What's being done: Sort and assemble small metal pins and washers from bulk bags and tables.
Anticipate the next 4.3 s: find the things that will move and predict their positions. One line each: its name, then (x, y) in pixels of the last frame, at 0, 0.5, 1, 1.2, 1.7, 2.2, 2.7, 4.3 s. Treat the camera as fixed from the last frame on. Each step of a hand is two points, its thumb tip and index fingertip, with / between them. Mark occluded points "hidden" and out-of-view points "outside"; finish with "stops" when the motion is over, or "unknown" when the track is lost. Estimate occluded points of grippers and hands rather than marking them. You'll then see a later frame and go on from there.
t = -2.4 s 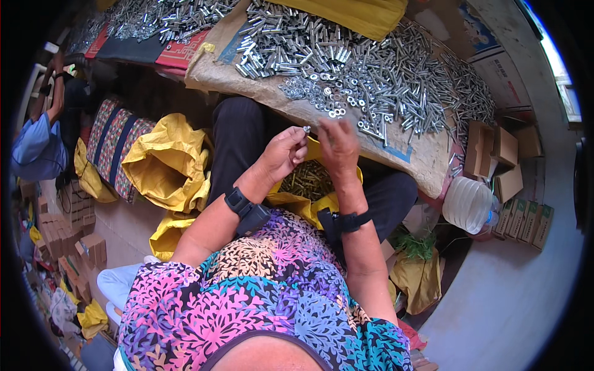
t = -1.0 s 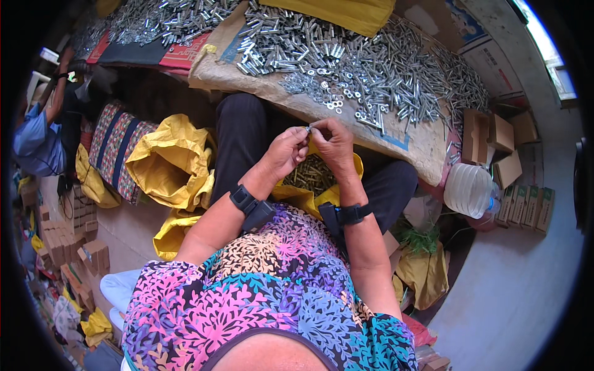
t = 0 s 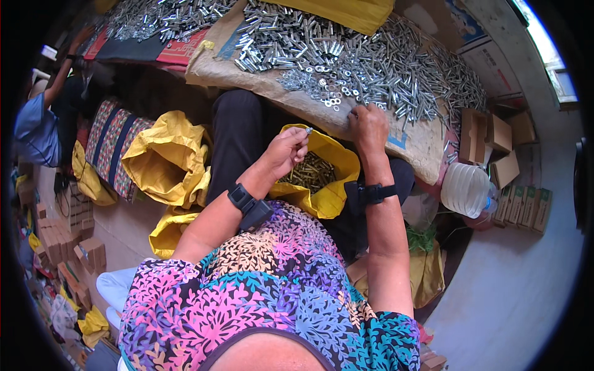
silver expansion bolt: (307, 132) (306, 135) (308, 133) (309, 135) (313, 147) stops
small metal nut: hidden (308, 133) (310, 134) (310, 135) (314, 141) (317, 147) stops
left hand: (303, 131)/(305, 135) (300, 132)/(304, 137) (305, 132)/(307, 137) (304, 133)/(306, 137) (311, 144)/(312, 149) stops
right hand: (352, 116)/(356, 113) (312, 136)/(308, 128) (315, 137)/(311, 128) (314, 137)/(311, 129) (318, 149)/(320, 144) stops

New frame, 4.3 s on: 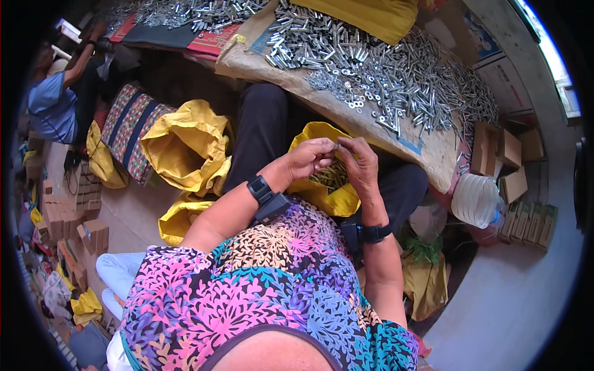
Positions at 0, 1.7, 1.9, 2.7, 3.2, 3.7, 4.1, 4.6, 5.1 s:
silver expansion bolt: hidden (313, 67) (311, 67) (309, 63) (335, 126) (339, 133) (335, 124) stops
flat metal washer: hidden hidden hidden hidden hidden hidden (358, 111) (339, 122) (333, 124)
left hand: (332, 142)/(334, 148) (308, 72)/(303, 67) (308, 73)/(302, 67) (303, 68)/(301, 68) (326, 126)/(327, 127) (332, 132)/(340, 136) (328, 123)/(335, 127) stops
right hand: (341, 148)/(342, 142) (347, 150)/(346, 147) (346, 153)/(345, 148) (344, 157)/(343, 153) (346, 127)/(347, 119) (345, 131)/(346, 129) (360, 115)/(363, 113) (344, 127)/(345, 122) (339, 124)/(340, 121)

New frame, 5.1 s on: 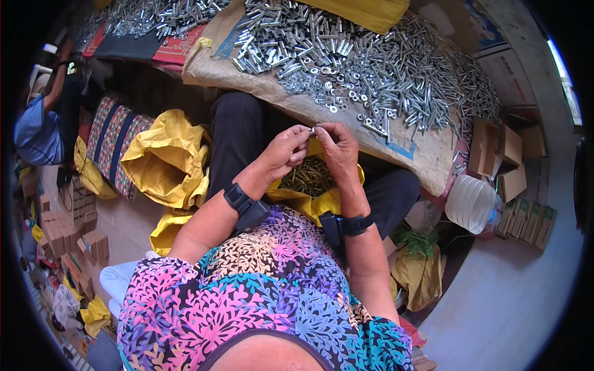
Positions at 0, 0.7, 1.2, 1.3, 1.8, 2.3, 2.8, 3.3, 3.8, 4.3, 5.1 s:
silver expansion bolt: (311, 131) (307, 125) (308, 133) (308, 135) (311, 137) (310, 137) (313, 144) (314, 150) (316, 155) hidden hidden
small metal washer: hidden (330, 106) (311, 133) (311, 135) hidden hidden hidden hidden hidden hidden hidden
left hand: (307, 130)/(311, 134) (301, 127)/(305, 131) (304, 133)/(305, 138) (304, 134)/(306, 139) (305, 135)/(308, 141) (305, 135)/(307, 140) (307, 141)/(308, 146) (310, 145)/(311, 151) (315, 151)/(315, 157) (320, 157)/(323, 154) (290, 76)/(278, 72)
right hand: (320, 129)/(321, 126) (332, 111)/(335, 108) (316, 134)/(317, 131) (315, 137)/(315, 133) (361, 122)/(365, 115) (352, 123)/(356, 119) (320, 146)/(315, 137) (320, 152)/(318, 143) (321, 153)/(326, 153) (315, 155)/(309, 140) (334, 149)/(332, 144)

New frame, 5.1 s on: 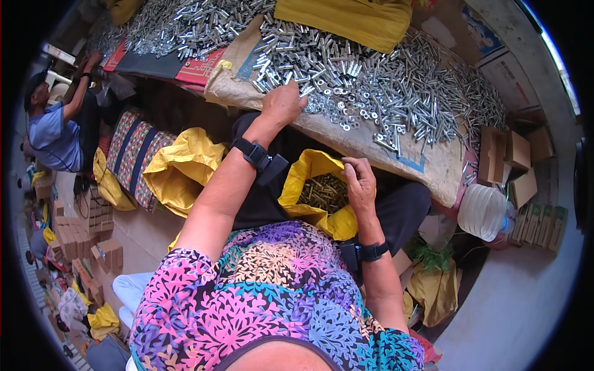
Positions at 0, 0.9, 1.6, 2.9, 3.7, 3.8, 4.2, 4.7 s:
silver expansion bolt: (305, 92) (331, 144) (333, 165) (322, 152) (321, 145) stops
silver expansion bolt: hidden (326, 141) (314, 159) (304, 149) stops
left hand: (305, 98)/(293, 94) (323, 148)/(324, 156) (327, 158)/(334, 168) (319, 149)/(325, 153) stops
right hand: (347, 165)/(345, 160) (336, 146)/(335, 140) (339, 157)/(337, 152) (330, 151)/(331, 146) (345, 122)/(349, 122) (347, 123)/(350, 124) (349, 130)/(353, 130) (349, 134)/(353, 136)

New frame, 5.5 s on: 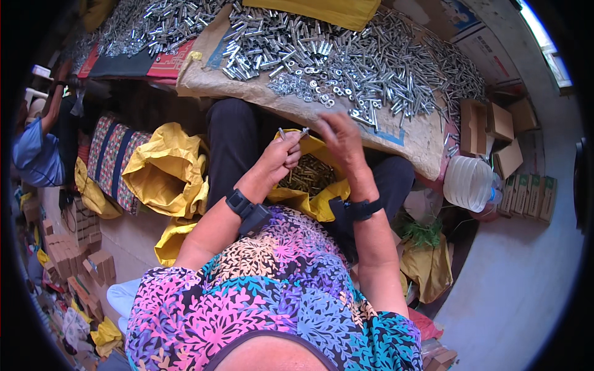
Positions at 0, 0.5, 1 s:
right hand: (319, 125)/(319, 120) (339, 101)/(344, 96) (311, 136)/(308, 128)

